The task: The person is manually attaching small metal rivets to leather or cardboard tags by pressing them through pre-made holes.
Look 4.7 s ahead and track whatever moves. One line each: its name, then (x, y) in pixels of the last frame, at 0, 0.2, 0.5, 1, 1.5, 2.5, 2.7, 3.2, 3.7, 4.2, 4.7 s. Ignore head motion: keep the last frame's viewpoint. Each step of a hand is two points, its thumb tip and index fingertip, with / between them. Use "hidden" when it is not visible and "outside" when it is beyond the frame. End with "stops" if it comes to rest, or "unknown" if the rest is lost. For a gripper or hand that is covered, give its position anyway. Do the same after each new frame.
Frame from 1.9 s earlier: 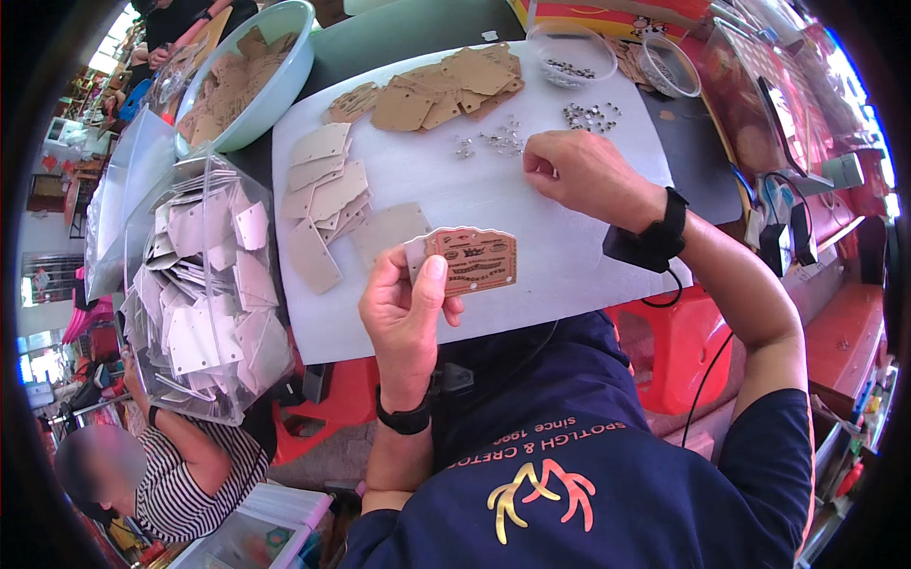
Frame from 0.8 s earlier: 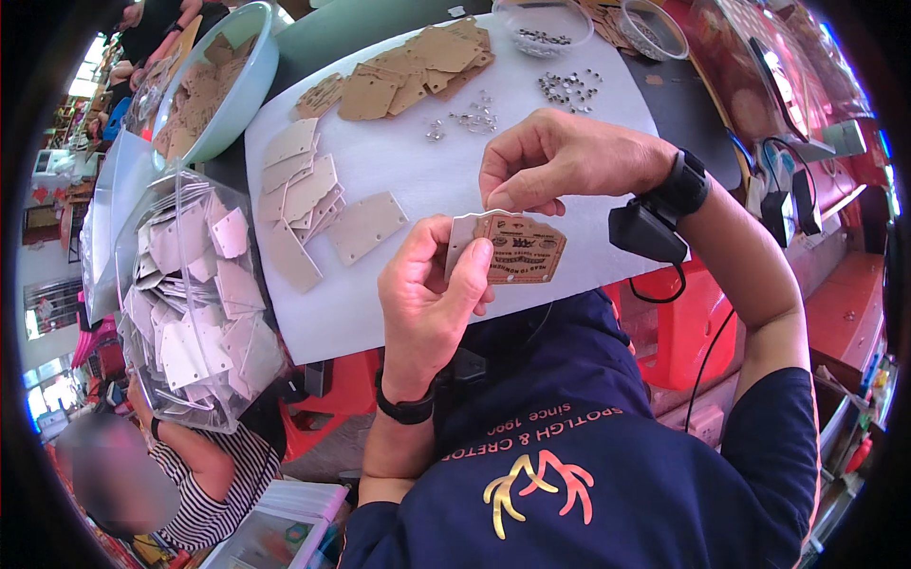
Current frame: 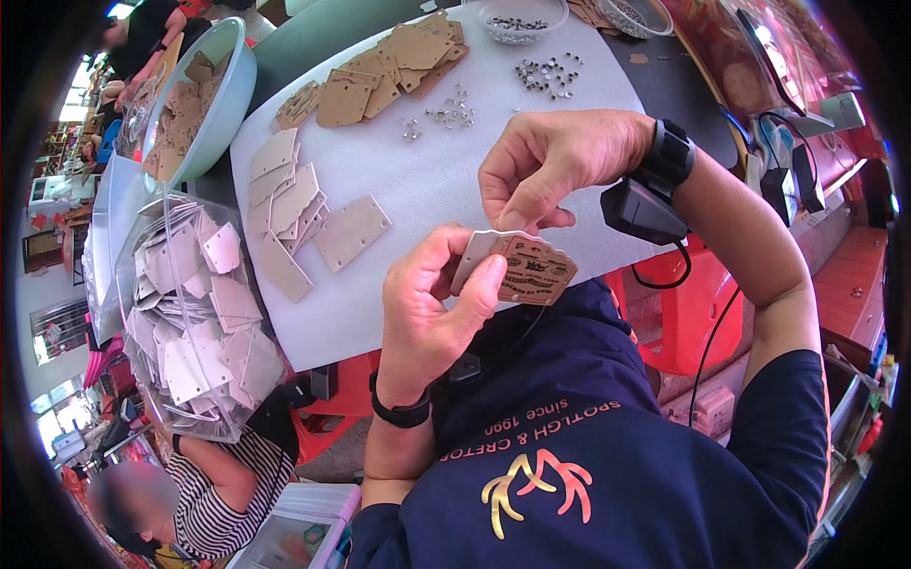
stack of brown printed and pale tags: (517, 267) (511, 261) (500, 255) (490, 244) (491, 255) (468, 253) (447, 259) (430, 264) (428, 260) (440, 251) (441, 252)
left hand: (497, 263)/(494, 257) (492, 256)/(488, 247) (484, 246)/(477, 242) (473, 231)/(463, 221) (466, 232)/(467, 218) (446, 239)/(446, 221) (423, 248)/(424, 230) (403, 254)/(404, 235) (403, 250)/(403, 231) (416, 240)/(411, 220) (414, 242)/(409, 222)
right hand: (510, 234)/(519, 237) (512, 228)/(510, 229) (507, 232)/(496, 225) (494, 221)/(497, 216) (494, 227)/(470, 190) (474, 199)/(460, 182) (475, 117)/(480, 109) (456, 118)/(463, 116) (457, 125)/(467, 118) (485, 158)/(498, 149) (484, 163)/(489, 160)

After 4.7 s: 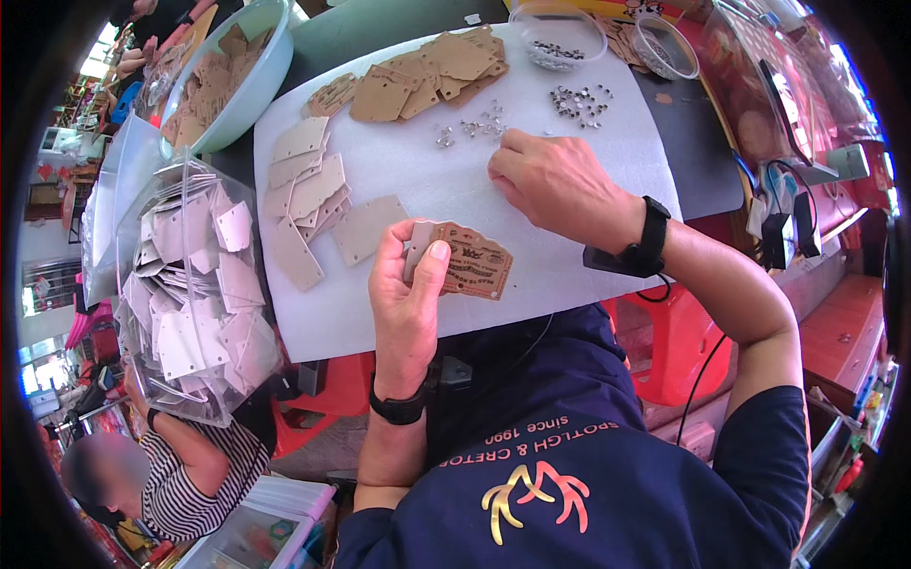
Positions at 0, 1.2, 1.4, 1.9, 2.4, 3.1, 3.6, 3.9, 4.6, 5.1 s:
stack of brown printed and pale tags: (463, 259) (443, 264) (440, 265) (439, 267) (439, 268) (439, 268) (438, 263) (437, 263) (455, 263) (464, 264)
left hand: (438, 245)/(434, 225) (418, 252)/(413, 232) (414, 252)/(408, 233) (412, 256)/(409, 235) unknown
right hand: (511, 179)/(516, 176) (465, 184)/(465, 178) (472, 167)/(469, 160) (471, 174)/(473, 168) (474, 166)/(476, 160) (474, 173)/(463, 165) (466, 166)/(472, 159) (459, 165)/(470, 160) (482, 241)/(489, 245) (491, 246)/(497, 250)

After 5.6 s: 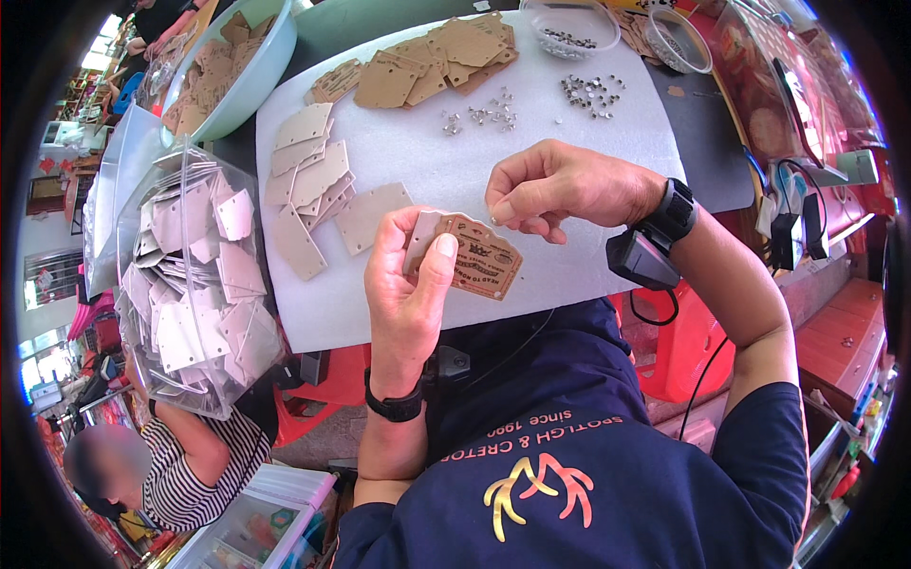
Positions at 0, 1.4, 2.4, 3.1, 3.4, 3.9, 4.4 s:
stack of brown printed and pale tags: (468, 253) (479, 247) (475, 244) (470, 239) (470, 237) (467, 234) (472, 245)
left hand: (446, 240)/(438, 215) (457, 234)/(447, 207) (457, 233)/(447, 205) (452, 227)/(442, 199) (463, 233)/(457, 201) (471, 234)/(466, 206) (480, 246)/(471, 217)
right hand: (501, 216)/(505, 228) (510, 218)/(504, 241) (510, 245)/(503, 238) (506, 232)/(504, 231) (503, 225)/(498, 226) (508, 202)/(496, 221) (504, 217)/(498, 235)

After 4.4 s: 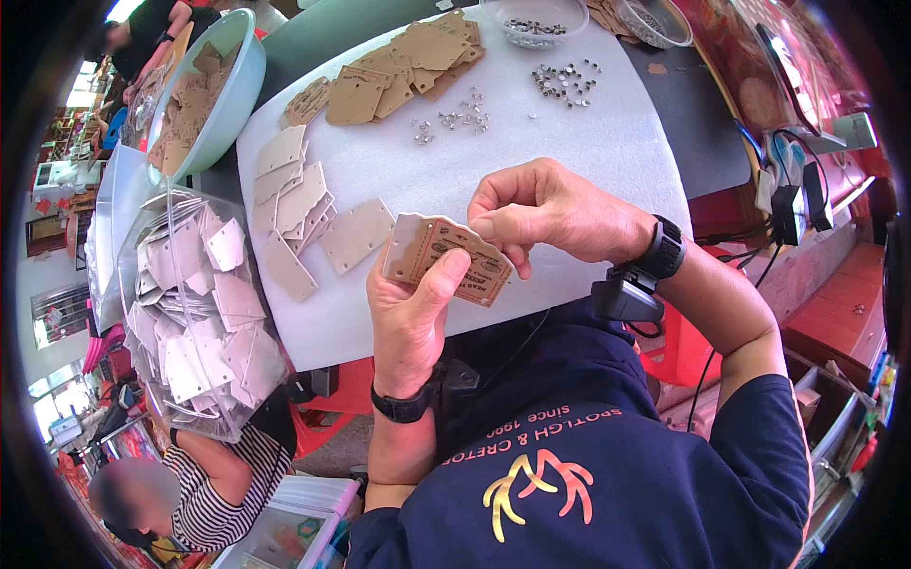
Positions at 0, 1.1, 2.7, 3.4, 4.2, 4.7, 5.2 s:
stack of brown printed and pale tags: (450, 257) (441, 247) (413, 246) (415, 249) (416, 239) stops
left hand: (457, 258)/(447, 229) (452, 244)/(439, 216) (424, 244)/(415, 220) (424, 249)/(417, 223) (424, 231)/(421, 210) stops
right hand: (476, 227)/(476, 244) (487, 241)/(475, 232) (506, 107)/(509, 103) (508, 122)/(510, 116) (476, 238)/(478, 244) (480, 243)/(479, 249) (477, 237)/(474, 239)

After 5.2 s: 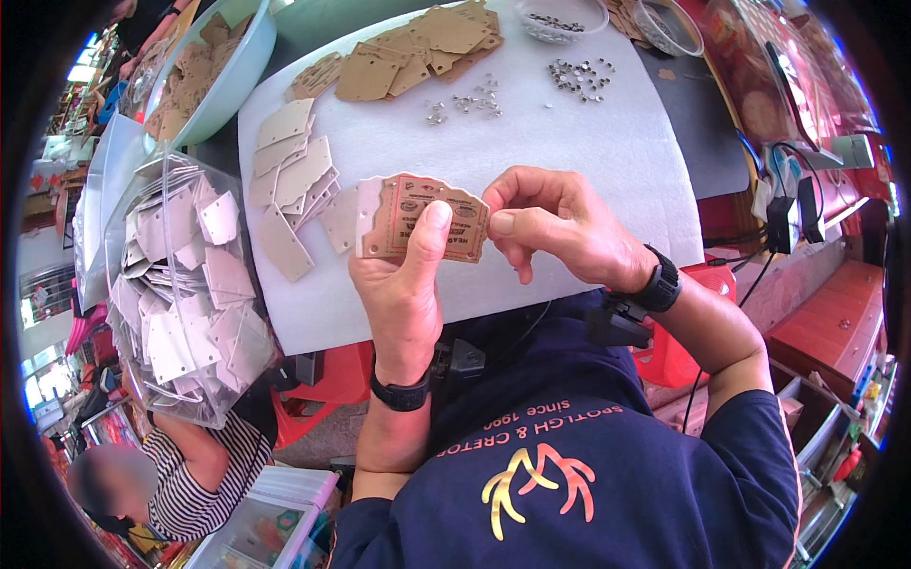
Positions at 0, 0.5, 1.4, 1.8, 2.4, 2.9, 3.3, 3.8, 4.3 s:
stack of brown printed and pale tags: (423, 219) (422, 218) (421, 213) (423, 207) (443, 210) (434, 221) (435, 217) (453, 218) (461, 219)
left hand: (436, 212)/(429, 188) (435, 210)/(431, 188) (428, 208)/(424, 183) (432, 201)/(423, 179) (450, 205)/(443, 182) (428, 218)/(432, 192) (429, 214)/(432, 182) (458, 211)/(466, 192) (466, 214)/(472, 189)
right hand: (491, 218)/(485, 221) (489, 215)/(480, 229) (498, 202)/(477, 221) (506, 199)/(486, 209) (619, 104)/(616, 95) (554, 107)/(554, 101) (567, 109)/(567, 109) (571, 116)/(574, 114) (570, 126)/(580, 125)

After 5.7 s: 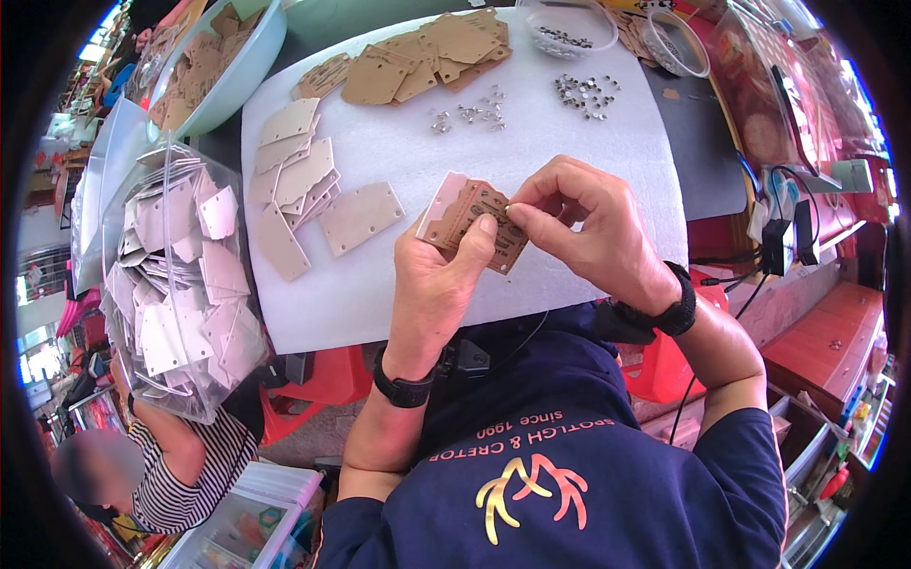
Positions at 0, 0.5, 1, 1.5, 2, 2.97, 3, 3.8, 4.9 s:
small metal rivet cap: (508, 208) (506, 204) (507, 203) hidden hidden (508, 205) (506, 203) (508, 194) (514, 185)
left hand: (489, 219)/(495, 197) (487, 215)/(493, 194) (488, 215)/(494, 193) (490, 216)/(496, 194) (488, 216)/(494, 194) (486, 214)/(492, 194) (487, 213)/(493, 193) (490, 207)/(496, 197) (486, 199)/(493, 182)
right hand: (519, 215)/(527, 208) (515, 210)/(520, 210) (518, 218)/(520, 200) (519, 208)/(522, 203) (515, 204)/(517, 203) (512, 211)/(516, 197) (512, 210)/(515, 197) (515, 201)/(518, 184) (522, 194)/(523, 184)

